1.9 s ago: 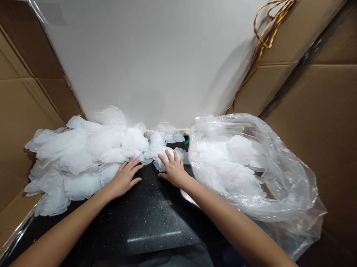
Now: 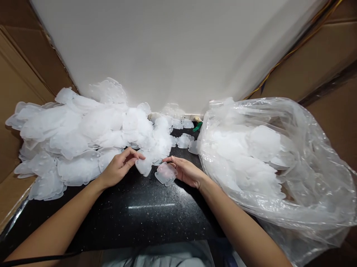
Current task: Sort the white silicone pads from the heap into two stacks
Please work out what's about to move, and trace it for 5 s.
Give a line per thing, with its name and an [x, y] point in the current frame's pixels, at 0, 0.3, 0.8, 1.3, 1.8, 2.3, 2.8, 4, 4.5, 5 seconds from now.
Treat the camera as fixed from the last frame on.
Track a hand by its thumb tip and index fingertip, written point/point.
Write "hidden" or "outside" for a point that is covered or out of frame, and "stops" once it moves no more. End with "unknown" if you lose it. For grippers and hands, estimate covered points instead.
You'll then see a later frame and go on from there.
white silicone pad: [143, 165] [146, 185] [144, 180] [144, 180] [145, 180] [141, 182] [140, 197] [140, 207] stops
white silicone pad: [166, 174] [168, 175] [169, 175] [169, 174] [169, 175] [169, 182] [165, 190] [167, 207] stops
left hand: [136, 157]/[139, 159] [147, 174]/[150, 170] [144, 162]/[147, 162] [142, 167]/[148, 163] [138, 176]/[152, 163] [144, 176]/[147, 177] [146, 185]/[149, 187] [139, 165]/[142, 168] [143, 166]/[143, 167] [140, 164]/[143, 163]
right hand: [170, 156]/[164, 161] [171, 158]/[166, 163] [170, 162]/[167, 162] [175, 166]/[168, 161] [180, 176]/[170, 168] [165, 174]/[168, 180] [162, 179]/[164, 183] [156, 167]/[156, 159] [165, 164]/[166, 161] [168, 162]/[167, 162]

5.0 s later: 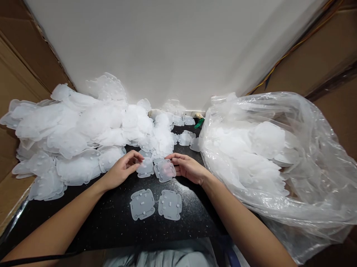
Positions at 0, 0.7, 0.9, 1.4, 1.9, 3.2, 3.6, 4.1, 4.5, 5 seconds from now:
white silicone pad: [145, 167] [143, 167] [143, 168] [144, 168] [137, 195] stops
white silicone pad: [165, 170] [166, 171] [166, 169] [166, 168] [173, 197] [169, 201] stops
white silicone pad: hidden hidden hidden hidden hidden [141, 163] [141, 164] [141, 165] [142, 166] [140, 179]
white silicone pad: hidden hidden hidden hidden hidden [160, 162] [161, 164] [162, 165] [163, 166] [167, 178]
left hand: [141, 163]/[143, 161] [137, 161]/[142, 154] [136, 162]/[143, 156] [136, 169]/[146, 158] [146, 182]/[146, 183] [142, 159]/[143, 150] [133, 148]/[142, 150] [131, 148]/[142, 148] [136, 162]/[142, 145] [144, 168]/[150, 165]
right hand: [170, 160]/[168, 160] [170, 159]/[168, 160] [174, 170]/[168, 158] [179, 175]/[167, 166] [171, 195]/[168, 187] [168, 163]/[168, 155] [169, 165]/[168, 157] [172, 167]/[166, 156] [177, 170]/[164, 161] [168, 172]/[164, 164]

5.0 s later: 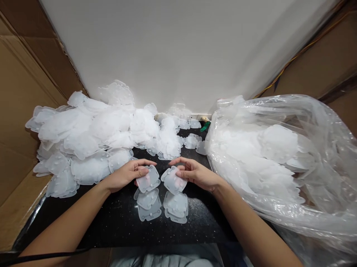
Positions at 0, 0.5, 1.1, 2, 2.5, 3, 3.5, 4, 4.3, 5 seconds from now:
white silicone pad: [148, 179] [144, 195] stops
white silicone pad: [174, 179] [178, 202] stops
white silicone pad: hidden hidden hidden [146, 161] [149, 163] [149, 164] [149, 165] [152, 166] [151, 170] [151, 169]
white silicone pad: hidden hidden hidden [171, 160] [170, 163] [171, 164] [171, 165] [169, 165] [170, 170] [171, 169]
left hand: [152, 169]/[157, 166] [154, 177]/[158, 171] [153, 150]/[154, 152] [142, 158]/[147, 151] [147, 160]/[152, 155] [146, 156]/[152, 155] [146, 155]/[152, 155] [148, 167]/[151, 173] [150, 164]/[154, 159] [149, 156]/[152, 154]
right hand: [175, 173]/[171, 166] [174, 160]/[168, 156] [171, 153]/[172, 149] [182, 148]/[168, 154] [181, 147]/[171, 157] [181, 148]/[172, 157] [176, 155]/[170, 157] [175, 163]/[173, 164] [177, 163]/[174, 162] [176, 158]/[176, 156]

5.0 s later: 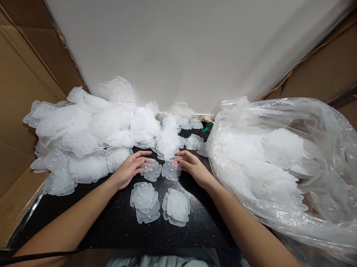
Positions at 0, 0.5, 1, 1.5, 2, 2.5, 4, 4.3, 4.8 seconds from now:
white silicone pad: [151, 170] [145, 179] [148, 206] stops
white silicone pad: [171, 170] [172, 174] [179, 209] stops
white silicone pad: hidden hidden hidden hidden [154, 150] [151, 167] [150, 164] [149, 166] [150, 168]
white silicone pad: hidden hidden hidden [176, 144] [174, 153] [171, 165] [172, 164] [171, 167] [171, 168]
left hand: [149, 156]/[152, 154] [151, 170]/[154, 163] [155, 168]/[160, 164] [161, 151]/[161, 141] [155, 146]/[151, 140] [151, 155]/[153, 153] [151, 157]/[151, 155] [146, 151]/[154, 155] [143, 147]/[155, 156]
right hand: [177, 159]/[177, 157] [176, 166]/[176, 159] [173, 158]/[170, 152] [180, 148]/[179, 139] [182, 149]/[183, 152] [178, 153]/[174, 158] [181, 149]/[173, 157] [181, 148]/[172, 158] [181, 149]/[171, 159]

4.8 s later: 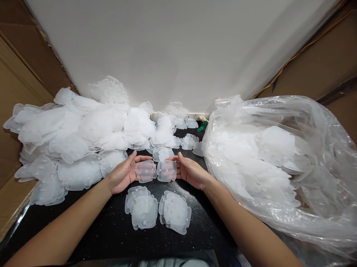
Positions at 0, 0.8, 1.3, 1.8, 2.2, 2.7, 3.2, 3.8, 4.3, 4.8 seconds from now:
white silicone pad: [167, 171] [172, 168] [173, 179] [173, 179] [168, 173] [143, 171] [143, 168] stops
white silicone pad: hidden hidden hidden [164, 157] [164, 157] [166, 158] [165, 163] [168, 159] [163, 173] [164, 173]
left hand: [137, 151]/[150, 159] [138, 150]/[152, 159] [140, 154]/[155, 156] [139, 152]/[150, 157] [148, 161]/[151, 160] [147, 163]/[143, 160] [140, 154]/[146, 155] [135, 172]/[146, 154] [134, 172]/[146, 155] [140, 170]/[146, 154]
right hand: [176, 151]/[167, 162] [171, 163]/[170, 155] [162, 165]/[163, 157] [201, 128]/[200, 125] [165, 178]/[163, 168] [165, 163]/[167, 149] [168, 167]/[166, 157] [171, 158]/[172, 159] [169, 167]/[163, 161] [169, 165]/[166, 157]

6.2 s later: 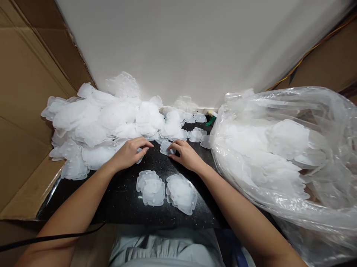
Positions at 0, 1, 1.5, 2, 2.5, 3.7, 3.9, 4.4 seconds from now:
white silicone pad: [166, 148] [166, 151] [164, 154] [167, 145] [165, 148] [159, 153] stops
white silicone pad: hidden hidden hidden hidden hidden [179, 138] [177, 138] [171, 146]
right hand: [170, 155]/[167, 151] [174, 150]/[172, 147] [170, 151]/[173, 148] [175, 144]/[176, 141] [174, 145]/[174, 143] [184, 143]/[181, 143] [184, 143]/[182, 142] [177, 142]/[177, 143]

